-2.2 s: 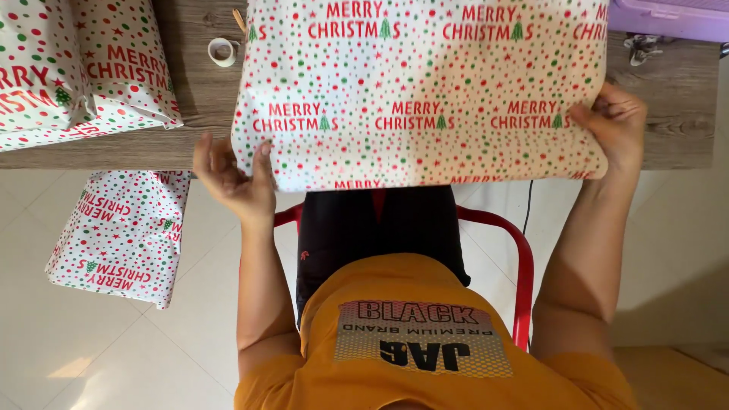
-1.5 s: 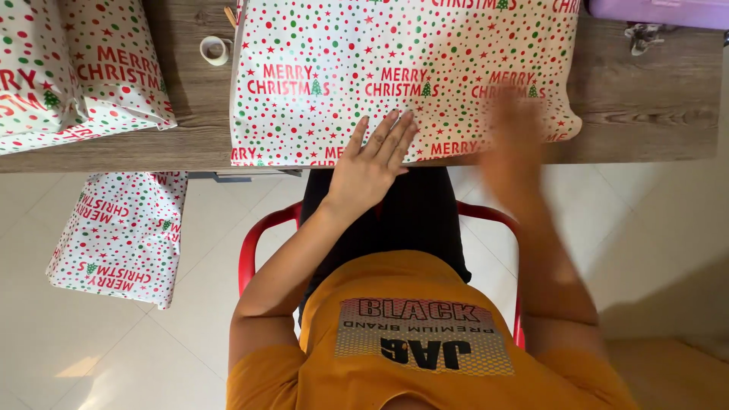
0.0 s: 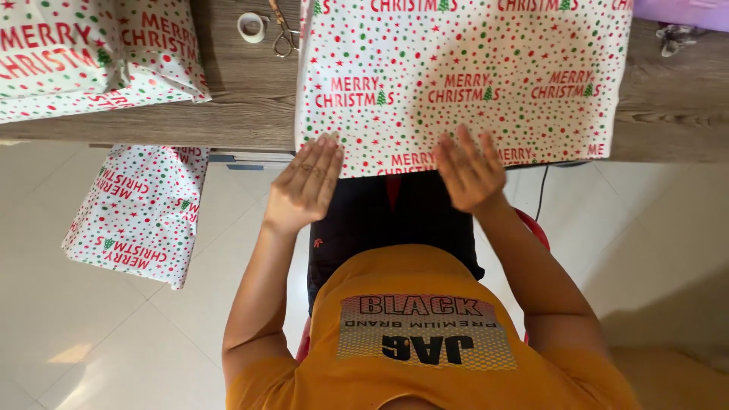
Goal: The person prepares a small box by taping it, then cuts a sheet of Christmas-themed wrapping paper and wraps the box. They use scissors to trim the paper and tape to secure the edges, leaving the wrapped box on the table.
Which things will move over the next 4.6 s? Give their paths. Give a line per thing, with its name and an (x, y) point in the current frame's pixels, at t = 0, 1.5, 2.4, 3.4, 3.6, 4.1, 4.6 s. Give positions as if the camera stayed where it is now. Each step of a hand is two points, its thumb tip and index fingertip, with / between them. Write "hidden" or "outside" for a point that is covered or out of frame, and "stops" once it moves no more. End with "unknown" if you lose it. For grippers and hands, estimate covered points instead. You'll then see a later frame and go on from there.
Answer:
Christmas wrapping paper sheet: (458, 85) (485, 82) (413, 82) (427, 88) (425, 84) stops
small gold scissors: (282, 31) (282, 31) (282, 31) (257, 57) (257, 58) (496, 63) (573, 87)
roll of clear tape: (252, 27) (252, 27) (252, 27) (224, 48) (211, 63) (247, 32) (247, 32)
left hand: (325, 160)/(336, 145) (364, 54)/outside (396, 153)/(380, 96) (290, 79)/(267, 56) (295, 83)/(271, 64) (420, 121)/(435, 61) (494, 134)/(505, 98)
right hand: (443, 155)/(440, 142) (588, 54)/outside (429, 138)/(464, 71) (412, 151)/(425, 109) (411, 148)/(424, 106) (436, 137)/(450, 115) (480, 160)/(490, 136)

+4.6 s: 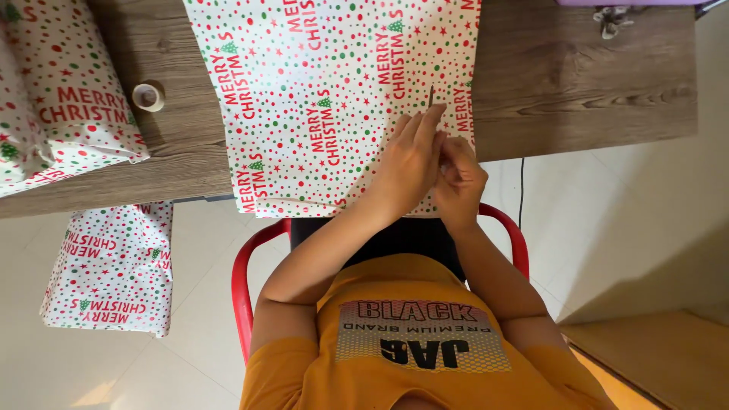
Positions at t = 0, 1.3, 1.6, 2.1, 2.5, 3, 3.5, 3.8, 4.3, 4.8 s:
Christmas wrapping paper sheet: (342, 102) (299, 104) (304, 104) (307, 101) (301, 98) (308, 99) (309, 103) (310, 104) (307, 108) (322, 108)
small gold scissors: (433, 114) (457, 195) (452, 197) (458, 189) (451, 190) (450, 183) (452, 179) (451, 174) (446, 171) (458, 165)
left hand: (437, 137)/(441, 102) (406, 166)/(414, 151) (414, 168)/(421, 150) (433, 180)/(436, 161) (424, 180)/(431, 164) (425, 185)/(432, 173) (424, 192)/(431, 178) (424, 199)/(431, 184) (423, 202)/(430, 187) (434, 212)/(437, 199)
right hand: (430, 163)/(435, 140) (476, 208)/(445, 193) (473, 213)/(439, 201) (471, 201)/(439, 181) (461, 200)/(434, 191) (456, 192)/(433, 187) (457, 190)/(434, 180) (457, 183)/(437, 179) (455, 181)/(435, 177) (462, 171)/(432, 161)

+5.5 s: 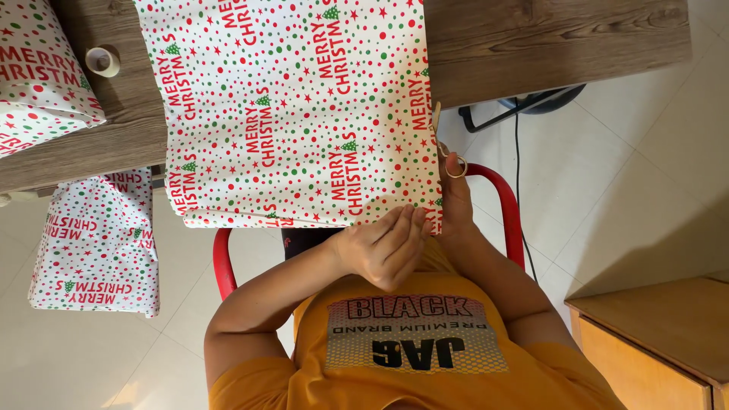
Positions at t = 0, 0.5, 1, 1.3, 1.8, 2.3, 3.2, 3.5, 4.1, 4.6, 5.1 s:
Christmas wrapping paper sheet: (296, 114) (299, 115) (300, 120) (300, 122) (302, 124) (289, 129) (274, 109) (271, 109) (278, 112) (282, 112) (294, 110)
small gold scissors: (442, 146) (442, 144) (442, 129) (442, 118) (444, 106) (435, 102) (408, 129) (405, 129) (412, 123) (418, 112) (439, 84)
left hand: (416, 233)/(419, 218) (419, 234)/(420, 223) (418, 244)/(420, 231) (425, 248)/(419, 236) (421, 257)/(418, 244) (417, 262)/(418, 248) (404, 185)/(374, 107) (388, 166)/(380, 109) (386, 173)/(395, 125) (380, 183)/(397, 134) (382, 185)/(400, 141)
right hand: (455, 155)/(422, 143) (452, 148)/(421, 139) (451, 134)/(416, 122) (458, 124)/(415, 115) (459, 117)/(423, 104) (454, 105)/(409, 100) (407, 147)/(401, 118) (407, 147)/(401, 117) (417, 133)/(400, 109) (422, 126)/(408, 101) (446, 109)/(425, 83)

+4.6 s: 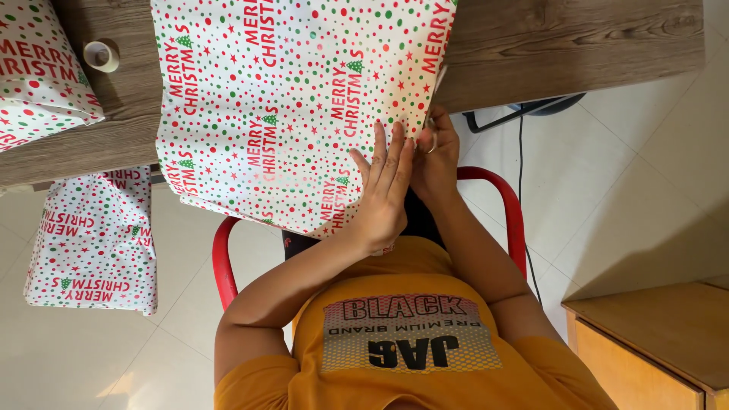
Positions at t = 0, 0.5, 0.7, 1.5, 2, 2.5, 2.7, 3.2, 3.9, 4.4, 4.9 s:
Christmas wrapping paper sheet: (290, 114) (303, 112) (303, 112) (300, 115) (291, 115) (292, 113) (299, 113) (299, 112) (309, 107) (343, 108) (384, 91)
small gold scissors: (431, 116) (454, 89) (447, 99) (465, 74) (459, 68) (490, 39) (495, 39) (488, 41) (542, 37) hidden hidden
left hand: (389, 188)/(408, 139) (391, 190)/(412, 146) (389, 189)/(410, 146) (379, 205)/(400, 162) (363, 214)/(389, 169) (360, 220)/(386, 176) (363, 221)/(389, 179) (357, 216)/(385, 178) (344, 222)/(379, 185) (365, 249)/(394, 224) (323, 181)/(351, 162)
right hand: (435, 132)/(419, 104) (461, 115)/(438, 86) (451, 101)/(435, 81) (471, 80)/(449, 65) (474, 71)/(450, 50) (495, 57)/(470, 30) (501, 55)/(473, 24) (495, 39)/(484, 29) (542, 41)/(530, 29) (569, 52)/(563, 44) (525, 58)/(530, 25)

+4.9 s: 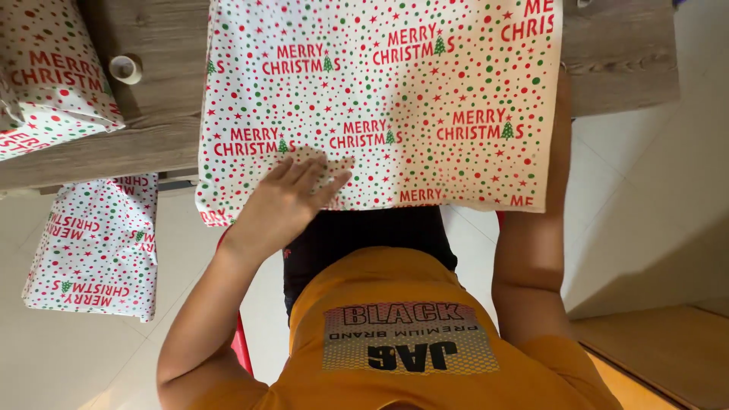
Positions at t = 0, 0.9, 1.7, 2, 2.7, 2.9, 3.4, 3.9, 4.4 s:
Christmas wrapping paper sheet: (376, 108) (372, 113) (390, 215) stops
piece of Christmas wrapping paper: hidden hidden (382, 86) (279, 91) (347, 124) (356, 127) (223, 176) (122, 289) (135, 264)
left hand: (320, 194)/(348, 176) (335, 217)/(318, 185) (271, 163)/(277, 107) (205, 152)/(205, 128) (138, 134)/(175, 130) (155, 154)/(187, 154) (93, 231)/(11, 178) (110, 325)/(75, 318) (145, 302)/(120, 295)
right hand: (512, 75)/(516, 43) (525, 90)/(524, 42) (526, 36)/outside (521, 48)/(501, 17) outside outside (400, 38)/outside (181, 171)/(129, 95) (211, 254)/(171, 255)

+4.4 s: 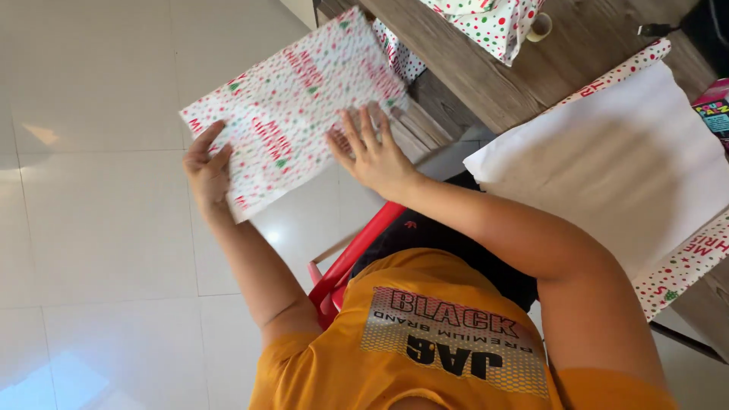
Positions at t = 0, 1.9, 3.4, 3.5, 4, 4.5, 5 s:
Christmas wrapping paper sheet: (615, 182) (588, 168) (675, 163) (672, 170) (637, 170) (651, 147) (628, 158)
piece of Christmas wrapping paper: (296, 112) (367, 64) stops
small colorful toy box: (714, 108) (642, 104) (648, 124) hidden hidden hidden (569, 121)
left hand: (232, 147)/(221, 123) (506, 91)/(527, 79) (628, 137)/(662, 79) (648, 145)/(675, 93) (598, 160)/(646, 126) (583, 134)/(614, 118) (535, 133)/(573, 112)
right hand: (352, 157)/(330, 130) (644, 134)/(687, 116) (575, 161)/(628, 142) (627, 157)/(611, 136) (645, 190)/(612, 165) (595, 207)/(634, 167) (508, 236)/(541, 181)

